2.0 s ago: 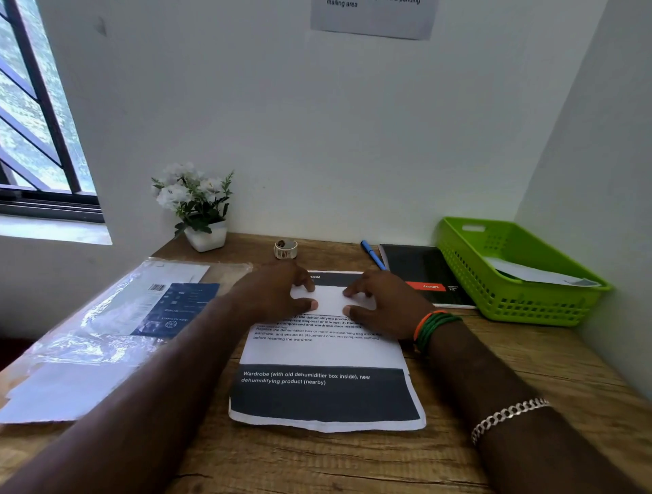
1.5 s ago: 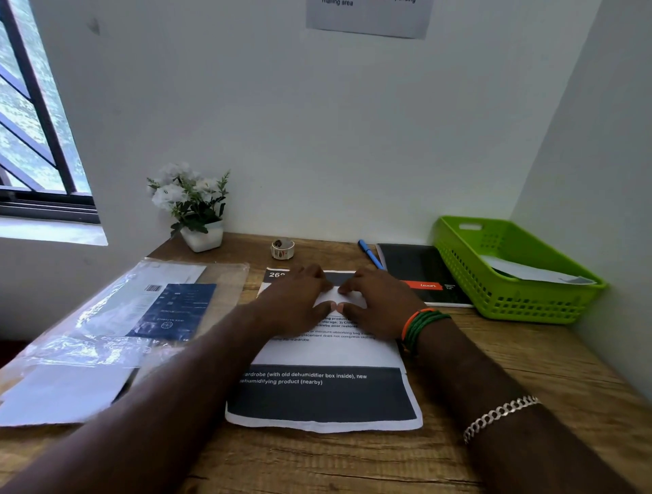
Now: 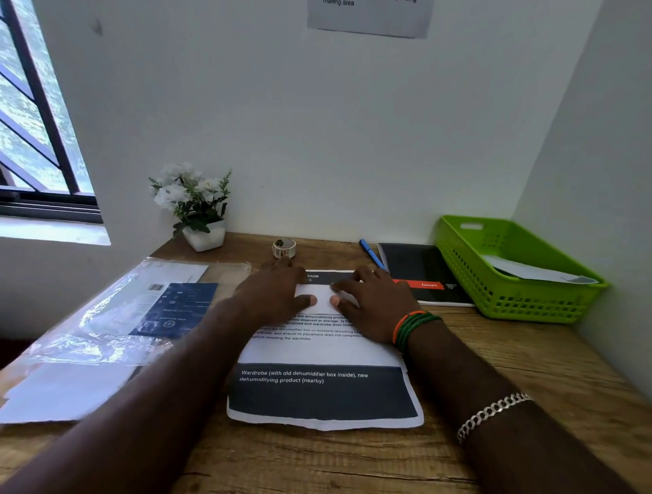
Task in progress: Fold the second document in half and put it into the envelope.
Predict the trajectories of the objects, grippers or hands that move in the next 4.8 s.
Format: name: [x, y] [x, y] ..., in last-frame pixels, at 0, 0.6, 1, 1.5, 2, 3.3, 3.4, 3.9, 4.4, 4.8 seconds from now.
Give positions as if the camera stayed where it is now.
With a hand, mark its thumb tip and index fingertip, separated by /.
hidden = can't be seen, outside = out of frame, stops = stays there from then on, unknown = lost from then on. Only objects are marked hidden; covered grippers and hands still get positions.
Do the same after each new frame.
folded white document: [322, 300] [326, 301] [330, 301] [330, 300] [327, 292] [322, 300] [322, 301] [315, 309] [86, 444] [86, 444]
white envelope: [87, 362] [87, 362] [87, 362] [87, 362] [87, 362] [87, 362] [87, 362] [87, 362] [101, 354] [63, 379]
left hand: [315, 298]/[308, 279] [316, 298]/[317, 280] [316, 298]/[317, 280] [315, 298]/[317, 281] [328, 265]/[330, 260] [286, 273]/[285, 272] [290, 275]/[287, 274] [293, 292]/[290, 288] [113, 359]/[118, 345] [43, 401]/[80, 351]
right hand: [332, 297]/[333, 283] [339, 289]/[349, 287] [363, 283]/[379, 279] [361, 285]/[368, 280] [356, 270]/[362, 272] [386, 282]/[381, 284] [375, 286]/[370, 288] [367, 292]/[368, 293] [254, 331]/[248, 327] [75, 424]/[81, 392]

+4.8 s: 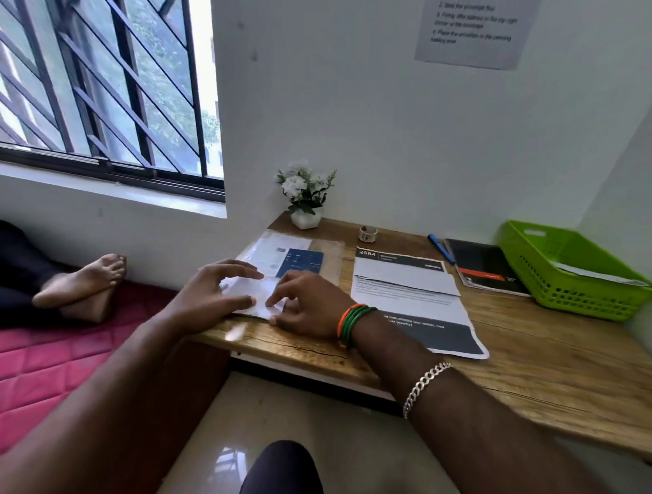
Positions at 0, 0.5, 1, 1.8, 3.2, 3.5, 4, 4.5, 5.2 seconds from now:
folded white document: [403, 276] [403, 276] [403, 276] [403, 276] [403, 276] [403, 276] [437, 267] [464, 259] [509, 218]
white envelope: [255, 293] [250, 293] [254, 294] [309, 216] [381, 258] [382, 260] [381, 263] [359, 251] [346, 247]
left hand: [253, 301]/[264, 278] [257, 297]/[256, 287] [254, 295]/[248, 283] [306, 272]/[273, 195] [415, 289]/[409, 231] [420, 291]/[412, 233] [420, 295]/[417, 242] [404, 285]/[396, 226] [389, 277]/[381, 218]
right hand: [269, 318]/[266, 302] [274, 290]/[272, 295] [270, 301]/[268, 296] [362, 192]/[360, 192] [439, 244]/[434, 247] [435, 248]/[432, 249] [422, 261]/[426, 255] [434, 283]/[442, 273] [511, 240]/[512, 237]

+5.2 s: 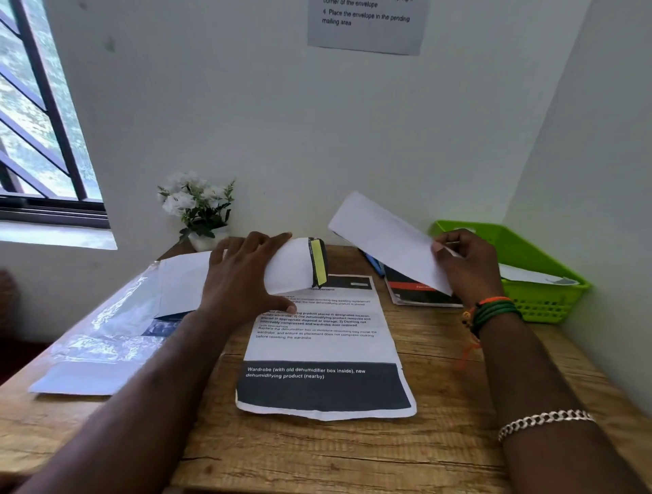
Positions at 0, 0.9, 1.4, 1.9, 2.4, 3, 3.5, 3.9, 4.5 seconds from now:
folded white document: [392, 241] [380, 273] [380, 277] [383, 275] [388, 283] [355, 278] [345, 274] hidden hidden
white envelope: [242, 277] [245, 278] [245, 280] [245, 281] [253, 281] [261, 284] [262, 284] [262, 285] [273, 284]
left hand: [300, 309]/[285, 235] [306, 311]/[290, 238] [306, 315]/[297, 241] [306, 316]/[297, 240] [315, 321]/[307, 242] [325, 318]/[316, 246] [327, 310]/[314, 241] [328, 312]/[316, 243] [336, 310]/[320, 247]
right hand: [434, 247]/[435, 244] [414, 260]/[412, 258] [416, 259]/[412, 258] [421, 259]/[417, 256] [414, 265]/[409, 261] [375, 268]/[374, 263] [379, 260]/[373, 258] [361, 264]/[356, 266] [341, 277]/[360, 257]

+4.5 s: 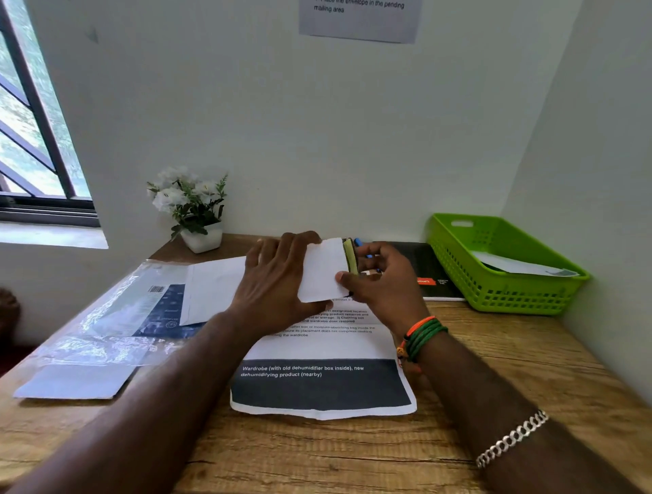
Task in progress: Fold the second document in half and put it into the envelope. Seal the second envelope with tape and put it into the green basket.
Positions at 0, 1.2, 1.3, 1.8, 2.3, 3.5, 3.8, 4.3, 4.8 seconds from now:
white envelope: [267, 281] [323, 251] [314, 258] [319, 257] [296, 302] [310, 306] stops
small patterned tape roll: hidden hidden hidden hidden [280, 249] [325, 250] [339, 263] [342, 266] [332, 255]
left hand: [333, 306]/[315, 242] [313, 221]/[317, 234] [316, 227]/[314, 235] [253, 232]/[260, 238] [235, 291]/[222, 279] [322, 265]/[328, 239] [341, 275]/[342, 249] [342, 270]/[349, 252] [330, 257]/[332, 242]
right hand: [337, 272]/[356, 251] [327, 256]/[329, 247] [309, 271]/[309, 255] [397, 258]/[404, 248] [370, 294]/[366, 290] [357, 257]/[359, 253] [349, 257]/[352, 253] [356, 257]/[354, 260] [374, 239]/[373, 238]

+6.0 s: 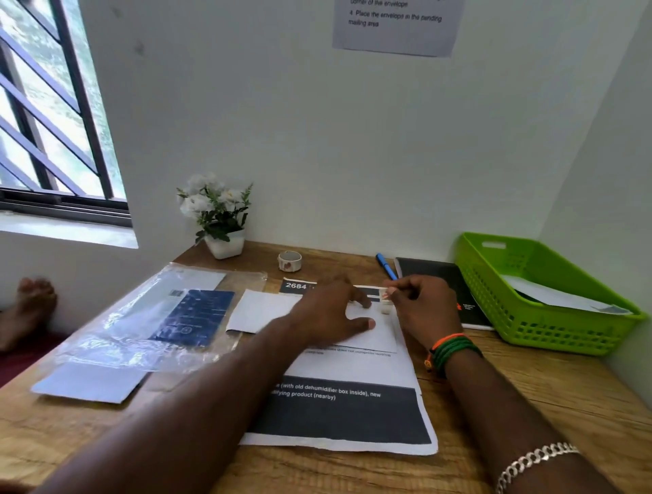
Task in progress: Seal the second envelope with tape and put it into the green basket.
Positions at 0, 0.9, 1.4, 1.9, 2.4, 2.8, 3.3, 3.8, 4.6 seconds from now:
piece of patterned tape: [386, 300] [383, 313] [381, 311] [380, 311] [383, 312] [381, 312] [383, 316] stops
left hand: [375, 322]/[370, 303] [382, 339]/[372, 307] [382, 340]/[372, 307] [381, 341]/[375, 308] [384, 340]/[376, 309] [377, 303]/[372, 308] [382, 315]/[371, 311] stops
right hand: [392, 288]/[391, 283] [387, 305]/[383, 303] [385, 303]/[385, 304] [381, 305]/[383, 302] [404, 299]/[390, 295] [388, 312]/[391, 307] [395, 315]/[378, 306] [393, 315]/[388, 307] [404, 313]/[383, 311]

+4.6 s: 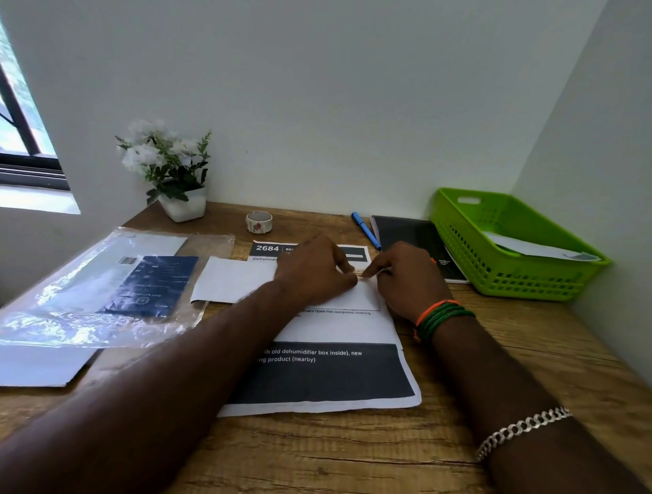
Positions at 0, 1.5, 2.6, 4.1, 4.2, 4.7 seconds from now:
white envelope: [281, 283] [280, 283] [280, 284] [305, 262] [331, 242] [520, 209]
piece of patterned tape: [362, 276] [357, 274] [358, 275] [384, 248] [410, 239] [625, 245]
left hand: [358, 272]/[352, 269] [349, 269]/[353, 270] [349, 268]/[352, 267] [333, 221]/[325, 199] [307, 184]/[278, 153] [401, 163]/[402, 177]
right hand: [383, 270]/[362, 269] [372, 271]/[354, 278] [371, 271]/[359, 269] [389, 246]/[391, 242] [415, 239]/[419, 234] [622, 245]/[637, 243]

